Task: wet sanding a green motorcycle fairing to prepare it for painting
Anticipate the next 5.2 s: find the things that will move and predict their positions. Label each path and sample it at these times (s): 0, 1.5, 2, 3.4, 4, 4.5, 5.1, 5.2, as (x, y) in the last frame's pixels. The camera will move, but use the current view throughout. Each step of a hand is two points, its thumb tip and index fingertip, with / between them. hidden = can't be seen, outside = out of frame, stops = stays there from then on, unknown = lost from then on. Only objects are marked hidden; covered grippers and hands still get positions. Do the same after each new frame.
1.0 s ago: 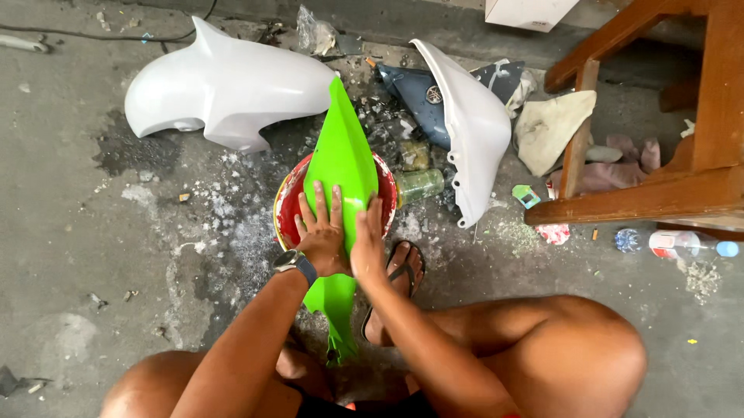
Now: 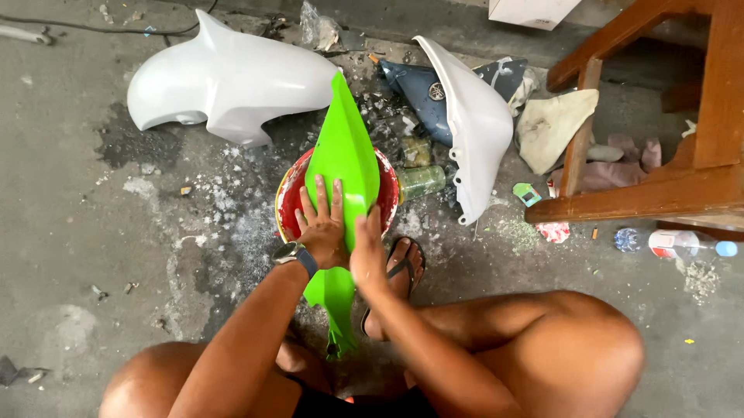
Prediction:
green motorcycle fairing: (342, 193) (338, 194) (341, 195) (337, 193) (338, 200) (342, 205) (345, 214) (348, 205)
small piece of sandpaper: hidden (361, 137) (344, 96) (332, 128) (341, 119) (359, 160) (355, 178) (336, 228)
left hand: (345, 266)/(335, 183) (359, 272)/(338, 188) (362, 272)/(340, 186) (361, 272)/(344, 188) (359, 273)/(345, 188) (369, 268)/(324, 197) (370, 271)/(312, 224) (358, 270)/(316, 226)
right hand: (362, 213)/(372, 207) (328, 154)/(356, 128) (310, 111)/(338, 89) (320, 177)/(326, 139) (336, 163)/(337, 129) (353, 210)/(352, 167) (335, 227)/(345, 183) (326, 284)/(326, 242)

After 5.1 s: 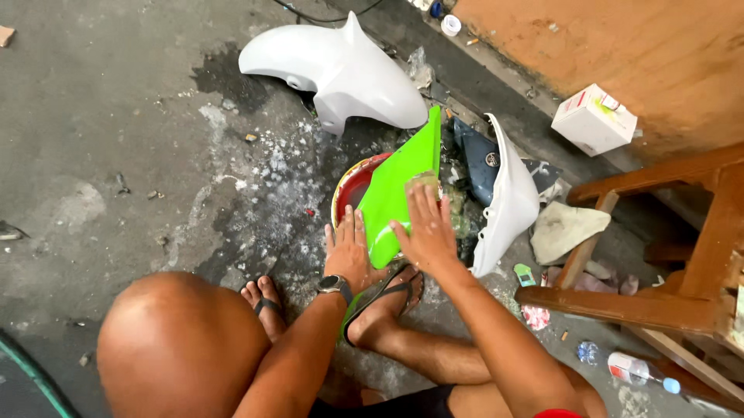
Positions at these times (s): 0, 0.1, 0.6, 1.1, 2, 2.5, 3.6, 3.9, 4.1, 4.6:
green motorcycle fairing: (388, 218) (392, 213) (401, 207) (398, 214) (403, 210) (401, 209) (400, 213) stops
small piece of sandpaper: (422, 189) (388, 221) (379, 195) (420, 158) (452, 139) (446, 140) (440, 175) (420, 226) (445, 182) (445, 181)
right hand: (388, 221)/(408, 191) (360, 263)/(370, 230) (362, 231)/(366, 203) (393, 178)/(402, 158) (429, 161)/(447, 141) (420, 159)/(440, 143) (406, 194)/(433, 176) (378, 254)/(410, 229) (404, 196)/(437, 182) (407, 193)/(439, 180)

